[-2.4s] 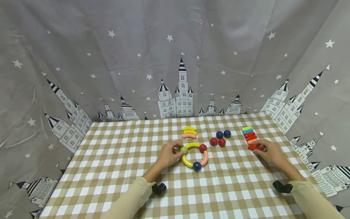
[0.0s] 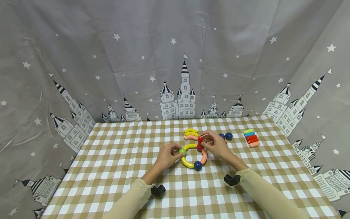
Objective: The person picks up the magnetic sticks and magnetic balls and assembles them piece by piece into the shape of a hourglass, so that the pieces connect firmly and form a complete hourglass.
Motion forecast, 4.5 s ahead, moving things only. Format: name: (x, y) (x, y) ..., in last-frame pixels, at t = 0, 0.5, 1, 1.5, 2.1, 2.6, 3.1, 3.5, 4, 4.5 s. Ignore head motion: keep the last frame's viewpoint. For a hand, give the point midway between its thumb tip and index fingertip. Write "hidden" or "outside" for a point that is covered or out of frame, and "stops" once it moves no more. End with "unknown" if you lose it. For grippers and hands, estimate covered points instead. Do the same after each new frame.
short pink magnetic stick: (254, 145) (254, 145) (255, 145) (254, 145) (255, 147) (250, 148) (231, 147) (214, 150) (203, 155) (201, 158)
right hand: (195, 139) (219, 138) (243, 140) (246, 145) (246, 146) (241, 148) (222, 147) (205, 150) (195, 156) (193, 158)

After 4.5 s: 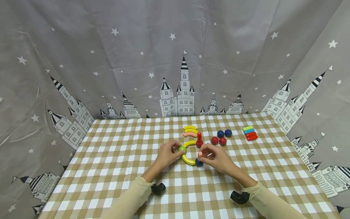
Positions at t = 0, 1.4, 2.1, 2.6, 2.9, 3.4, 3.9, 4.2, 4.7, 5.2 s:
short red magnetic stick: (199, 136) (193, 137) (189, 141) (189, 142) (186, 145) (184, 147) stops
short pink magnetic stick: (200, 155) (206, 151) (208, 149) (207, 149) (205, 147) (204, 145) stops
left hand: (177, 149) (178, 156) (181, 143) (184, 144) (181, 148) (179, 150) stops
right hand: (192, 156) (197, 153) (201, 152) (200, 152) (198, 149) (196, 148) (197, 148) (196, 148) (209, 147) (235, 138)

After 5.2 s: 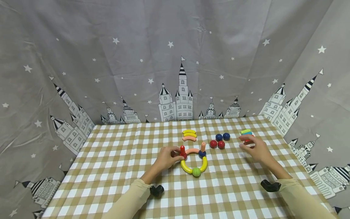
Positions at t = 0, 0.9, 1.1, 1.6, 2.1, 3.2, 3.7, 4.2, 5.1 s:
short red magnetic stick: (250, 141) (250, 141) (251, 142) (252, 143) (249, 145) (222, 153) (205, 159) (198, 165) (197, 166)
right hand: (233, 141) (242, 141) (243, 142) (242, 144) (240, 145) (215, 152) (198, 158) (190, 164) (195, 161)

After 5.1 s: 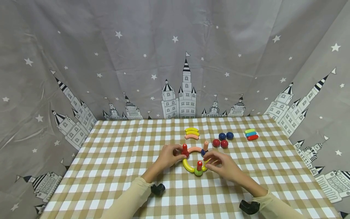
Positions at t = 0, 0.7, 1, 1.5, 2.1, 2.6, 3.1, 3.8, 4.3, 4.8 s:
red magnetic ball: (224, 144) (224, 144) (224, 144) (224, 143) (225, 144) (227, 146) (224, 146) (205, 154) (201, 159) (199, 156)
right hand: (198, 161) (217, 145) (218, 142) (217, 143) (218, 143) (219, 145) (216, 145) (197, 154) (194, 160) (191, 156)

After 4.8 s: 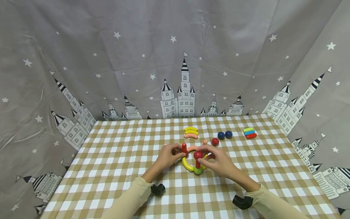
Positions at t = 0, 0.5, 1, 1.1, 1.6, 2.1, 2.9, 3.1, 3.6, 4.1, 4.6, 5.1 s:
short pink magnetic stick: (205, 142) hidden hidden hidden hidden hidden (204, 143) (203, 142) (204, 142) (204, 146) (201, 149) (201, 151)
short red magnetic stick: (198, 164) (197, 162) (197, 162) (196, 162) (196, 162) (196, 161) (196, 159) (195, 159) (196, 160) (191, 158) stops
red magnetic ball: (198, 155) (196, 152) (196, 152) (195, 151) (195, 151) (194, 151) (194, 149) (193, 149) (193, 150) (191, 147) (192, 146) (194, 146)
left hand: (179, 151) (179, 149) (180, 148) (182, 149) (184, 152) (184, 152) (183, 151) (184, 151) (188, 150) (185, 147) (185, 146) (188, 147)
right hand: (190, 155) (188, 152) (188, 151) (188, 151) (187, 150) (188, 150) (198, 142) (197, 142) (197, 142) (197, 145) (193, 148) (193, 150)

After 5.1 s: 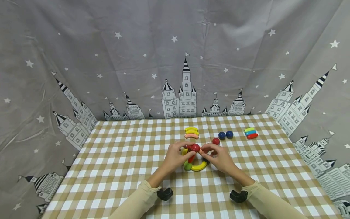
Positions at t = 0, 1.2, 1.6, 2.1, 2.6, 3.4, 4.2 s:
right hand: (194, 151) (210, 143) (232, 133) (244, 133) (246, 135) (246, 137) (242, 135)

